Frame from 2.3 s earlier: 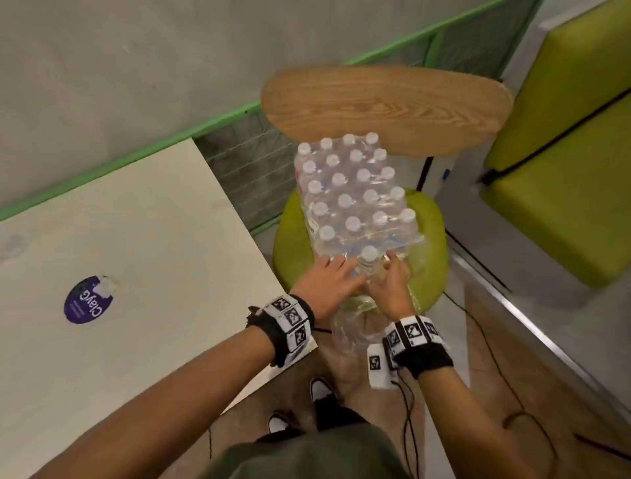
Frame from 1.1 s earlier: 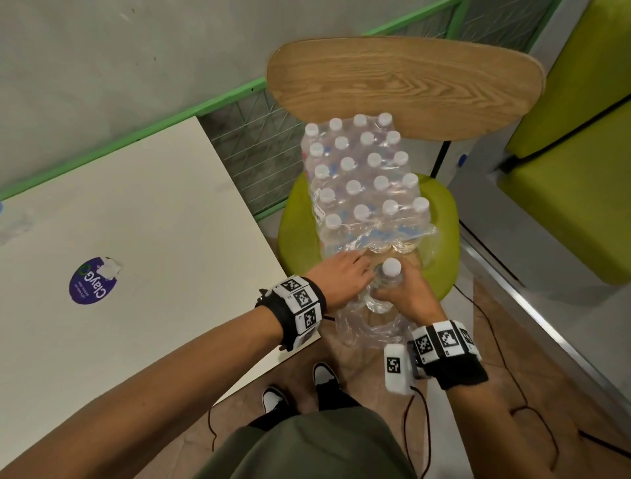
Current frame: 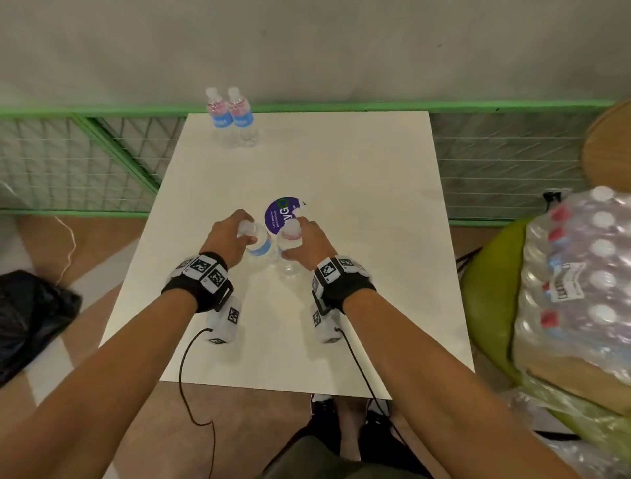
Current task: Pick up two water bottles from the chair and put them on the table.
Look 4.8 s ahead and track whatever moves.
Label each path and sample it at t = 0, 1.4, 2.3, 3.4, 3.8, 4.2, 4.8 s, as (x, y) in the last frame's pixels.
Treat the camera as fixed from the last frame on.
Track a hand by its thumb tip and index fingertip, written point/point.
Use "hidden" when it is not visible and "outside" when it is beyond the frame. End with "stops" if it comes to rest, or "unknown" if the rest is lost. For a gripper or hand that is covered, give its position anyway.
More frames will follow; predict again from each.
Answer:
clear water bottle: (256, 242) (232, 238) stops
clear water bottle: (290, 245) (261, 237) stops
clear water bottle: outside outside outside (527, 361) (432, 334) (249, 303) (214, 264)
clear water bottle: outside outside outside outside (567, 425) (324, 305) (257, 263)
left hand: (253, 238)/(250, 226) (436, 386)/(438, 377) (577, 391)/(585, 368) (536, 384)/(531, 345) (437, 355)/(437, 323) (268, 318)/(252, 284) (232, 276)/(223, 253)
right hand: (281, 255)/(292, 226) (547, 390)/(549, 382) outside outside (574, 448)/(565, 403) (325, 327)/(331, 295) (244, 280)/(261, 248)

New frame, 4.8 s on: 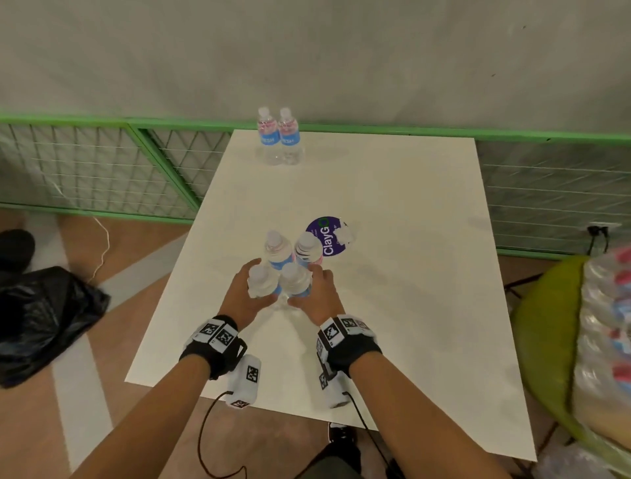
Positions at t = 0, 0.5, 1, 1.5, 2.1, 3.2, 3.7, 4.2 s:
clear water bottle: (295, 281) (275, 280) stops
clear water bottle: outside outside outside outside outside (415, 322) (353, 271) (342, 289)
clear water bottle: outside outside outside outside outside (459, 349) (366, 257) (342, 255)
left hand: (280, 297)/(273, 272) (327, 409)/(327, 420) outside/(583, 474) outside/(626, 401) outside (410, 338)/(400, 301) (355, 283)/(342, 259) (334, 288)/(327, 256)
right hand: (289, 301)/(306, 269) (426, 399)/(427, 393) outside outside outside (468, 372)/(462, 332) (363, 271)/(370, 243) (351, 279)/(361, 241)

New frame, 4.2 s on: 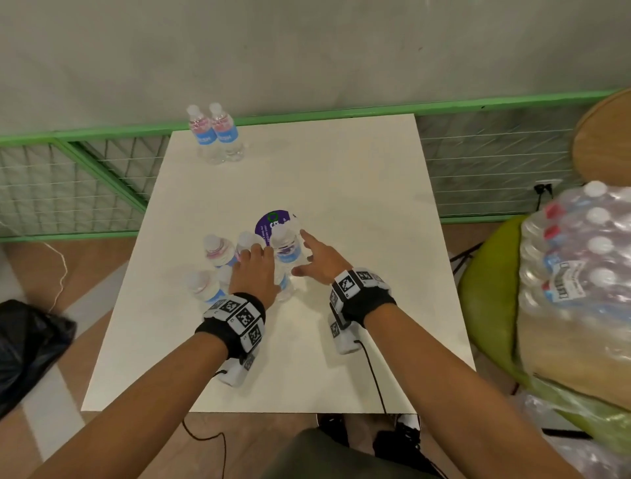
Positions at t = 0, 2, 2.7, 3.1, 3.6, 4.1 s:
clear water bottle: (280, 283) hidden hidden hidden (265, 273) (265, 273)
clear water bottle: hidden outside outside (626, 361) (552, 368) (326, 295)
clear water bottle: outside outside outside outside (622, 421) (368, 298)
left hand: (279, 283)/(268, 252) outside outside outside (552, 394)/(549, 351) (334, 312)/(327, 272)
right hand: (294, 272)/(302, 232) outside (626, 362)/(624, 349) (630, 335)/outside (606, 434)/(579, 375) (359, 310)/(362, 274)

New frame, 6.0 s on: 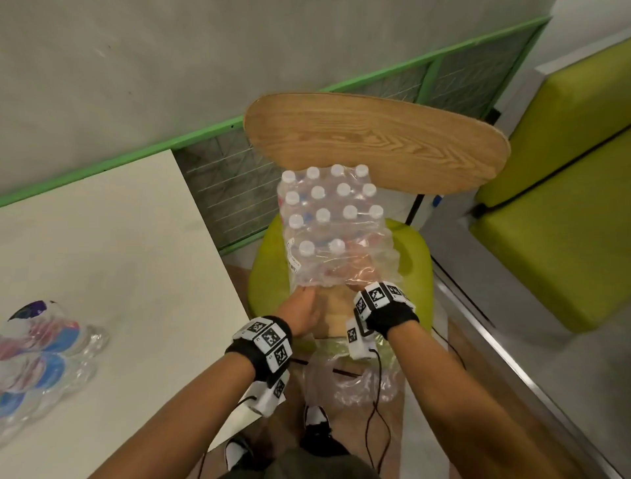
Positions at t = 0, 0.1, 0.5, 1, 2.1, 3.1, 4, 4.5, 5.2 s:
clear water bottle: hidden (337, 274) (321, 332) (265, 346) outside outside stops
clear water bottle: (306, 258) (306, 258) (306, 258) (322, 260) outside outside stops
clear water bottle: (376, 219) (376, 219) (376, 219) (376, 219) (376, 219) (376, 219) (376, 219) (376, 223) (337, 296)
left hand: (320, 309)/(320, 283) (326, 305)/(322, 285) (331, 346)/(332, 301) (274, 357)/(272, 322) outside outside unknown

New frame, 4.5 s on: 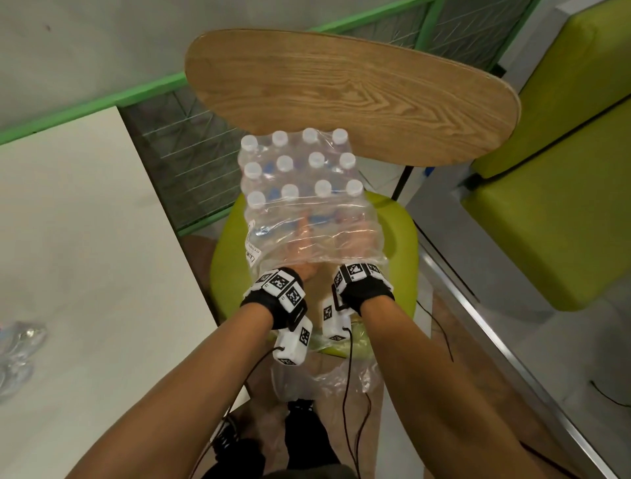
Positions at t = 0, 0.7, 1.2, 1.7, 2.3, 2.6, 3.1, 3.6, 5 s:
clear water bottle: (354, 201) (303, 292) (294, 315) (226, 364) outside outside outside stops
clear water bottle: (322, 197) (322, 197) (331, 227) (285, 366) outside outside outside hidden hidden
clear water bottle: (290, 200) (290, 200) (290, 200) (290, 200) (290, 200) (290, 200) (290, 200) (290, 200) (294, 311)
left hand: (310, 256)/(310, 258) (329, 261)/(315, 272) (314, 291)/(309, 290) (247, 368)/(247, 330) outside outside outside outside (315, 296)/(300, 293)
right hand: (334, 277)/(330, 272) (342, 266)/(340, 258) (332, 280)/(331, 266) (289, 363)/(297, 338) outside/(11, 399) outside outside (6, 443)/(24, 408) (324, 290)/(326, 282)

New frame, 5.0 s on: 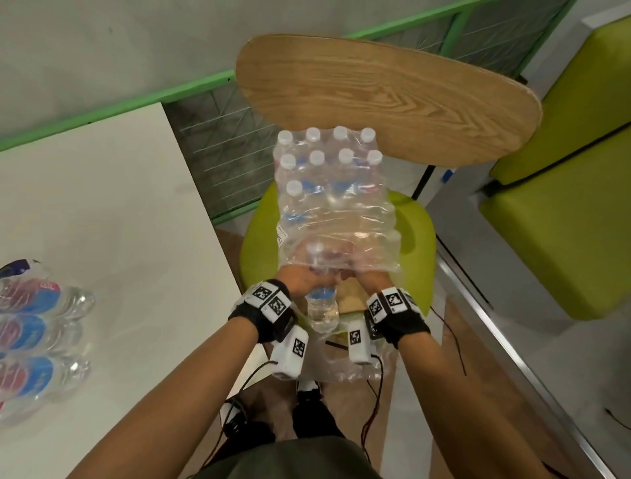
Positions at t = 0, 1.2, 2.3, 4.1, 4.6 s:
clear water bottle: (320, 291) (185, 313) (58, 321) hidden hidden
clear water bottle: (294, 198) (288, 361) (74, 282) hidden hidden
clear water bottle: (374, 165) (374, 165) (374, 165) (374, 181) (351, 207)
left hand: (342, 278)/(326, 276) (206, 317)/(191, 286) (59, 327)/(35, 298) (322, 264)/(322, 249) unknown
right hand: (348, 275)/(350, 269) (279, 359)/(286, 326) (57, 301)/(59, 266) (362, 260)/(362, 246) unknown

